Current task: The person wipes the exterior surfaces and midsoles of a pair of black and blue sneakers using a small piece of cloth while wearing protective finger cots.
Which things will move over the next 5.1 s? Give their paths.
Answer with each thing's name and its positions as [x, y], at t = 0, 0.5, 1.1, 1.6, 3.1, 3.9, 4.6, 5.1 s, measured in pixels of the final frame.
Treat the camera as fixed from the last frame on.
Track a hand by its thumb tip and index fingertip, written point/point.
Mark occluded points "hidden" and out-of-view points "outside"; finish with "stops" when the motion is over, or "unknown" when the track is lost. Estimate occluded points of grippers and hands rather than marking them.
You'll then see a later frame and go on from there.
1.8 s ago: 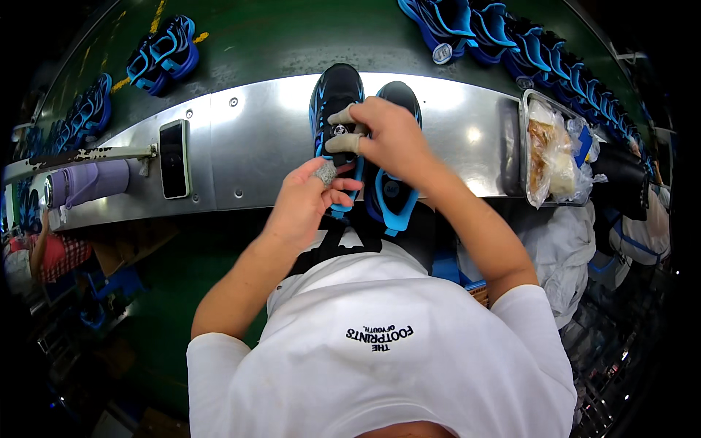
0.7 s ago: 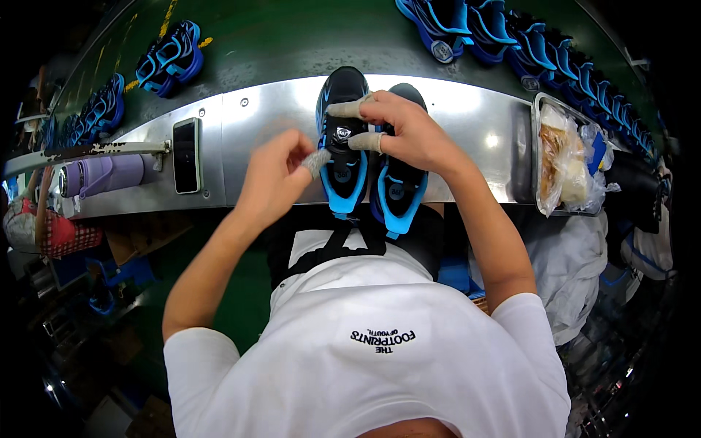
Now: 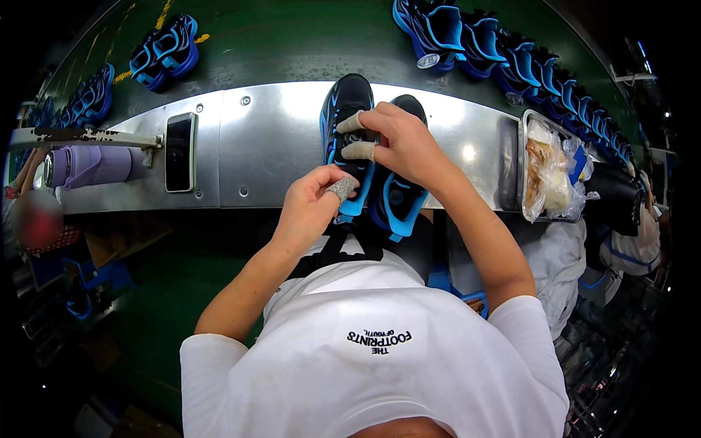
black and blue sneaker: [349, 145] [349, 146] [350, 144] [358, 140] [242, 25] stops
black and blue sneaker: [403, 170] [403, 170] [403, 170] [404, 163] [290, 23] stops
black and blue sneaker: [429, 31] [429, 31] [429, 31] [429, 31] [361, 133] [396, 137] [388, 139] [404, 149]
black and blue sneaker: [479, 44] [479, 44] [479, 44] [479, 44] [479, 44] [425, 152] [426, 155] [429, 163]
left hand: [346, 187]/[357, 185] [348, 185]/[358, 182] [341, 180]/[353, 176] [384, 213]/[382, 196] [322, 156]/[316, 121] [350, 183]/[379, 155] [374, 149]/[381, 141] [368, 159]/[381, 142]
right hand: [354, 155]/[345, 131] [356, 152]/[345, 116] [361, 159]/[342, 128] [409, 177]/[397, 150] [390, 225]/[385, 201] [417, 182]/[407, 153] [419, 164]/[417, 148] [409, 173]/[401, 147]

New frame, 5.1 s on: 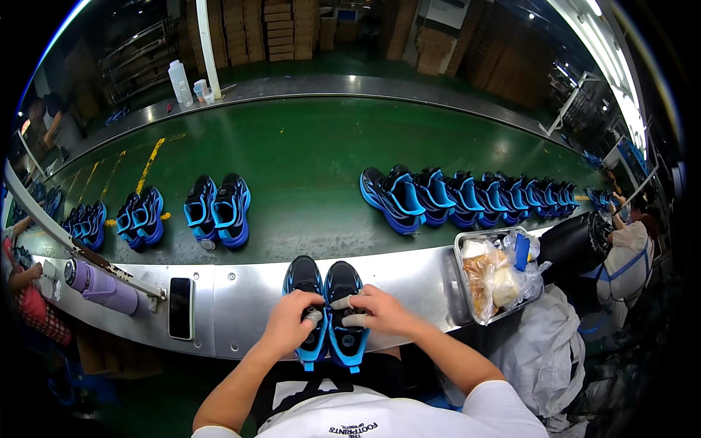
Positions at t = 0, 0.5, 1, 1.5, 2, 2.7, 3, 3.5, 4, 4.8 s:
left hand: [311, 318]/[319, 304] [317, 306]/[319, 287] [303, 309]/[314, 289] [311, 314]/[317, 297] [310, 317]/[316, 299] [308, 312]/[316, 295] [310, 311]/[315, 295] [310, 314]/[315, 291] [300, 311]/[308, 287] [318, 313]/[322, 291]
right hand: [347, 324]/[336, 305] [351, 314]/[342, 296] [353, 318]/[345, 302] [351, 319]/[337, 301] [348, 315]/[339, 289] [347, 316]/[341, 294] stops

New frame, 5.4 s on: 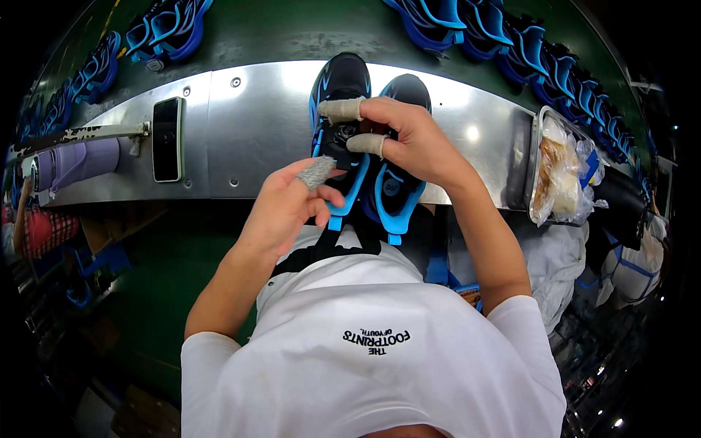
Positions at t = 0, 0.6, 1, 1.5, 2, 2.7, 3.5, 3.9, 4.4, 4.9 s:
left hand: [319, 166]/[337, 165] [341, 195]/[357, 180] [388, 151]/[386, 143] [386, 191]/[380, 190] [401, 152]/[373, 151] [382, 166]/[377, 167] [388, 167]/[396, 142] [380, 236]/[398, 206] [370, 239]/[389, 212] [357, 208]/[371, 187]
right hand: [355, 149]/[329, 111] [424, 146]/[421, 111] [415, 171]/[415, 123] [413, 160]/[414, 117] [419, 174]/[427, 120] [445, 144]/[457, 109] [398, 184]/[407, 127] [406, 169]/[401, 135] [415, 174]/[399, 141] [428, 158]/[423, 131]

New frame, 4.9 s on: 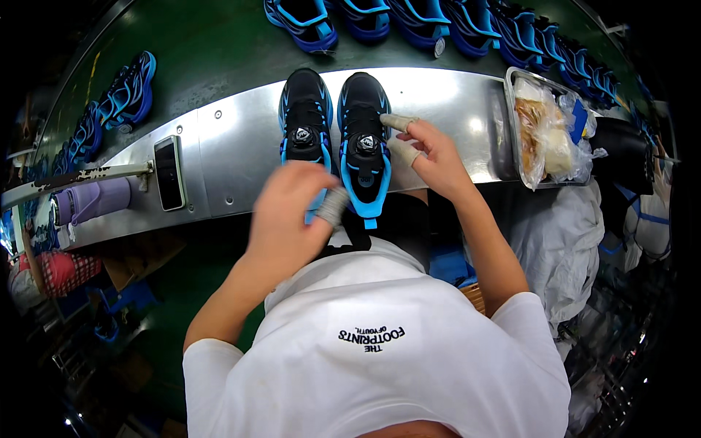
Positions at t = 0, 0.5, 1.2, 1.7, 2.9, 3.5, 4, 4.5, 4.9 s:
black and blue sneaker: [306, 139] [256, 121] [165, 55] stops
black and blue sneaker: [364, 147] [313, 132] [196, 43] stops
black and blue sneaker: [302, 23] [302, 23] [284, 18] [292, 127] [308, 130] stops
black and blue sneaker: [365, 19] [365, 19] [333, 20] [349, 125] [358, 136] [350, 146] [355, 144] [361, 141] [357, 145]
left hand: [326, 202]/[333, 180] [282, 189]/[280, 161] [311, 46]/[304, 33] [295, 199]/[293, 175] [308, 163]/[323, 131] [305, 139]/[319, 120] [305, 143]/[316, 118] [297, 150]/[316, 118] [293, 145]/[312, 122]
right hand: [394, 146]/[385, 121] [405, 132]/[393, 116] [347, 56]/[353, 43] [386, 192]/[375, 158] [348, 172]/[342, 144] [355, 155]/[350, 136] [359, 157]/[355, 140] [352, 162]/[355, 141] [358, 160]/[344, 135]

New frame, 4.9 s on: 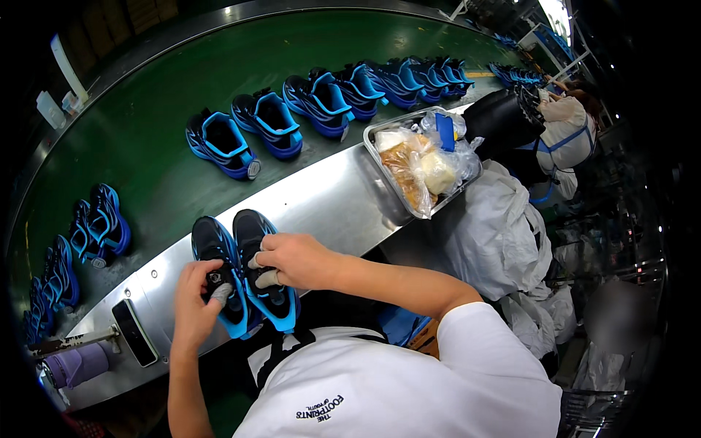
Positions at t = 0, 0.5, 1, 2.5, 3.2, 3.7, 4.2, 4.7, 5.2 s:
left hand: [215, 291]/[220, 266] [230, 284]/[229, 261] [223, 278]/[222, 253] [281, 295]/[294, 293] [231, 272]/[215, 252] [231, 279]/[226, 251] [226, 276]/[223, 251] [226, 298]/[234, 287] [225, 299]/[233, 289]
right hand: [271, 282]/[250, 266] [276, 271]/[258, 255] [268, 286]/[258, 267] [279, 279]/[252, 265] [242, 247]/[230, 211] [203, 242]/[193, 212] [206, 235]/[195, 213] [231, 284]/[205, 275] [225, 278]/[198, 264]

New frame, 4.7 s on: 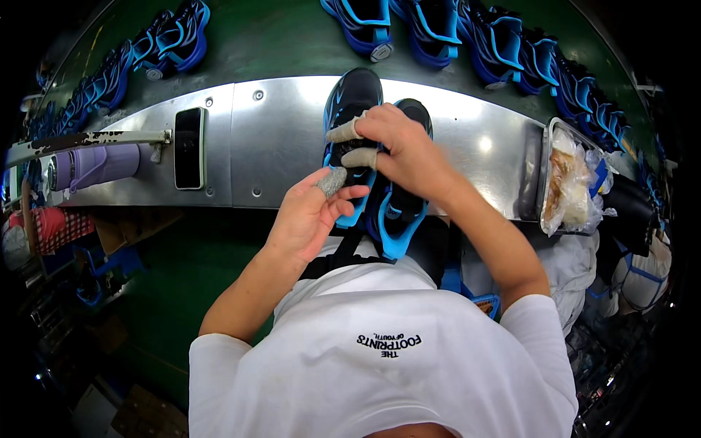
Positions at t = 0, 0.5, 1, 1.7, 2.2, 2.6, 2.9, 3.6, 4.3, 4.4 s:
black and blue sneaker: [352, 145] [352, 146] [351, 151] [243, 106] [155, 43] stops
black and blue sneaker: [404, 184] [404, 184] [404, 184] [305, 95] [192, 25] stops
black and blue sneaker: [429, 31] [429, 31] [429, 31] [429, 31] [331, 8] [344, 128] [348, 141] [349, 136] [355, 142] [357, 142]
black and blue sneaker: [492, 45] [492, 45] [492, 45] [492, 45] [400, 23] [407, 131] [406, 142] [409, 137] [419, 144] [419, 143]
left hand: [336, 177]/[351, 169] [333, 176]/[347, 171] [331, 176]/[347, 167] [276, 80]/[264, 102] [356, 36]/[345, 27] [346, 212]/[353, 190] [345, 142]/[352, 107] [351, 175]/[370, 149] [358, 150]/[370, 128] [359, 152]/[371, 129]
right hand: [353, 166]/[330, 140] [351, 157]/[331, 123] [338, 153]/[328, 124] [438, 63]/[436, 44] [405, 53]/[415, 44] [416, 210]/[414, 189] [420, 131]/[415, 95] [406, 175]/[399, 154] [417, 150]/[406, 130] [417, 147]/[407, 124]

